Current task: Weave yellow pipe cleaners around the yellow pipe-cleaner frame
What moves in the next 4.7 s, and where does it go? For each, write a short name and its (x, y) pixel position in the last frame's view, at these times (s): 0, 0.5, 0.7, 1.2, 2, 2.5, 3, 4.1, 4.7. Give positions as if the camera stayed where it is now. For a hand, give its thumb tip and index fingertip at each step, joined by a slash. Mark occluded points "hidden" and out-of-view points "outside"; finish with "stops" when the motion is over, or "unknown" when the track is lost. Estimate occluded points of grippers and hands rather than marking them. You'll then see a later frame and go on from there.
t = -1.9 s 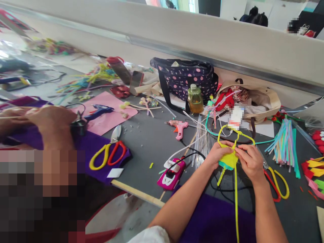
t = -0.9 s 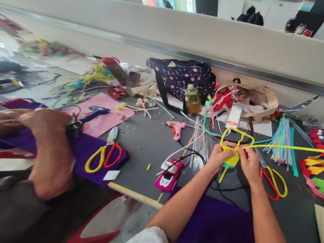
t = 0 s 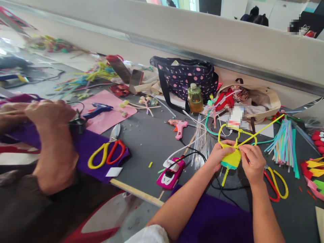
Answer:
long yellow pipe cleaner: (261, 131) (255, 114) (259, 113) (244, 116) (231, 116) (250, 117) (263, 121) (277, 151) (276, 148)

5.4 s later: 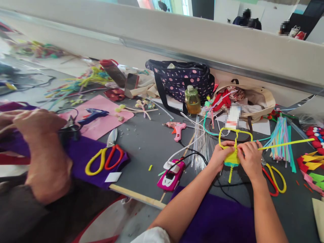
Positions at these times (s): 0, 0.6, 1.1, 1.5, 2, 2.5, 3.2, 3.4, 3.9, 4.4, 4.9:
yellow pipe-cleaner frame with woven yellow and teal body: (233, 153) (225, 146) (230, 150) (231, 151) (230, 151) (231, 154) (236, 156) (234, 155) (229, 149) (232, 151) (233, 153)
long yellow pipe cleaner: (277, 145) (264, 139) (257, 140) (274, 139) (276, 139) (264, 137) (264, 146) (251, 148) (261, 146) (263, 136) (256, 142)
left hand: (237, 150)/(236, 145) (227, 139)/(226, 139) (233, 145)/(233, 143) (234, 145)/(233, 142) (232, 145)/(232, 143) (236, 148)/(236, 145) (241, 152)/(241, 150) (238, 149)/(238, 146) (232, 143)/(230, 140) (233, 146)/(234, 141) (235, 149)/(234, 144)
right hand: (239, 148)/(238, 150) (253, 146)/(255, 145) (246, 143)/(248, 146) (246, 144)/(243, 142) (240, 148)/(240, 146) (237, 147)/(239, 147) (243, 145)/(245, 146) (249, 145)/(250, 146) (261, 145)/(261, 148) (239, 148)/(239, 141) (237, 149)/(239, 147)

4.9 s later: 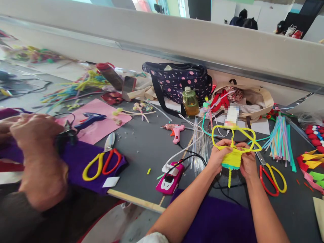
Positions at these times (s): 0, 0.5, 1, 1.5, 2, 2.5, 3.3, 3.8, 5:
long yellow pipe cleaner: (255, 142) (264, 142) (262, 137) (262, 143) (261, 144) (259, 135) (259, 132) (249, 135) (261, 131)
left hand: (234, 150)/(233, 145) (235, 151)/(233, 147) (236, 152)/(234, 148) (235, 153)/(238, 147) (234, 154)/(235, 149) (235, 152)/(234, 149) (235, 151)/(233, 152) (234, 147)/(232, 147) (232, 145)/(232, 145)
right hand: (236, 150)/(238, 148) (236, 150)/(237, 150) (237, 149)/(237, 151) (237, 148)/(237, 149) (237, 148)/(237, 151) (238, 147)/(238, 150) (238, 147)/(239, 150) (244, 145)/(243, 146) (245, 145)/(246, 147)

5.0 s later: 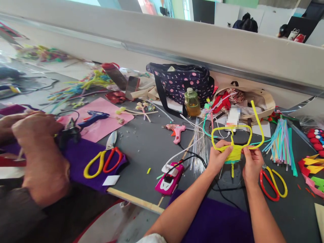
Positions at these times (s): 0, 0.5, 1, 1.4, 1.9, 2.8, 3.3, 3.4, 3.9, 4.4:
yellow pipe-cleaner frame with woven yellow and teal body: (233, 150) (235, 152) (232, 152) (231, 151) (231, 151) (232, 157) (229, 151) (230, 153) (231, 153) (234, 148)
long yellow pipe cleaner: (262, 134) (258, 136) (237, 136) (249, 136) (246, 135) (233, 137) (225, 135) (225, 135) (223, 134) (232, 132)
left hand: (232, 148)/(233, 147) (236, 149)/(234, 147) (236, 150)/(231, 152) (235, 148)/(232, 149) (234, 149)/(231, 149) (239, 156)/(234, 156) (233, 148)/(231, 147) (234, 149)/(231, 148) (236, 151)/(232, 149) (225, 142)/(223, 142)
right hand: (246, 148)/(247, 150) (245, 149)/(249, 150) (242, 149)/(246, 151) (243, 148)/(245, 149) (245, 148)/(245, 148) (241, 151)/(240, 151) (242, 148)/(242, 149) (239, 149)/(239, 151) (239, 150)/(240, 150) (244, 147)/(243, 148)

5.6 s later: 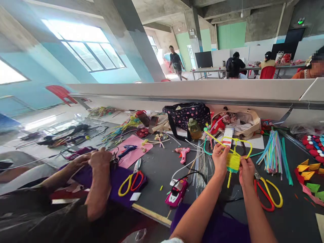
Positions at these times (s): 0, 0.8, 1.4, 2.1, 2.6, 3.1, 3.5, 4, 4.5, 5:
yellow pipe-cleaner frame with woven yellow and teal body: (234, 159) (230, 160) (226, 160) (229, 161) (231, 163) (230, 163) (227, 164) (225, 165) (225, 166) (223, 164)
long yellow pipe cleaner: (222, 143) (216, 146) (214, 146) (215, 147) (215, 149) (213, 151) stops
left hand: (229, 146)/(229, 149) (210, 141)/(209, 144) (225, 152)/(224, 155) (228, 155)/(224, 158) (230, 157)/(227, 160) (228, 158)/(226, 161) (226, 158)/(225, 160) (223, 159)/(222, 162) (224, 160)/(224, 162) (223, 160)/(222, 159)
right hand: (240, 157)/(242, 159) (237, 157)/(240, 159) (233, 158)/(236, 158) (234, 157)/(236, 159) (234, 158)/(236, 159) (234, 157)/(234, 159) (231, 159)/(230, 160) (229, 159)/(228, 161) (229, 161)/(231, 163) (230, 159)/(232, 159)

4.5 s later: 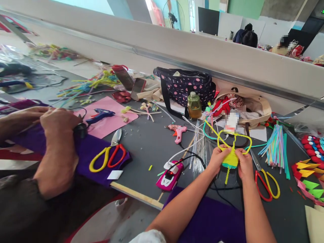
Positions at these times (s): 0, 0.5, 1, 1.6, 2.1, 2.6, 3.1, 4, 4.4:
long yellow pipe cleaner: (220, 138) (218, 138) (220, 138) (218, 137) (217, 138) (222, 138) (263, 144) (251, 145) (221, 132)
left hand: (232, 150)/(231, 151) (231, 150)/(227, 147) (232, 150)/(229, 147) (229, 148)/(225, 150) (232, 149)/(231, 148) (237, 155)/(236, 154) (234, 152)/(232, 149) (228, 147)/(227, 144) (228, 146)/(227, 144)
right hand: (235, 151)/(236, 153) (238, 149)/(238, 149) (237, 151)/(238, 152) (234, 151)/(234, 152) (233, 150)/(234, 151) (232, 153)/(233, 146) (251, 151)/(259, 144) (247, 152)/(247, 149) (237, 151)/(236, 151)

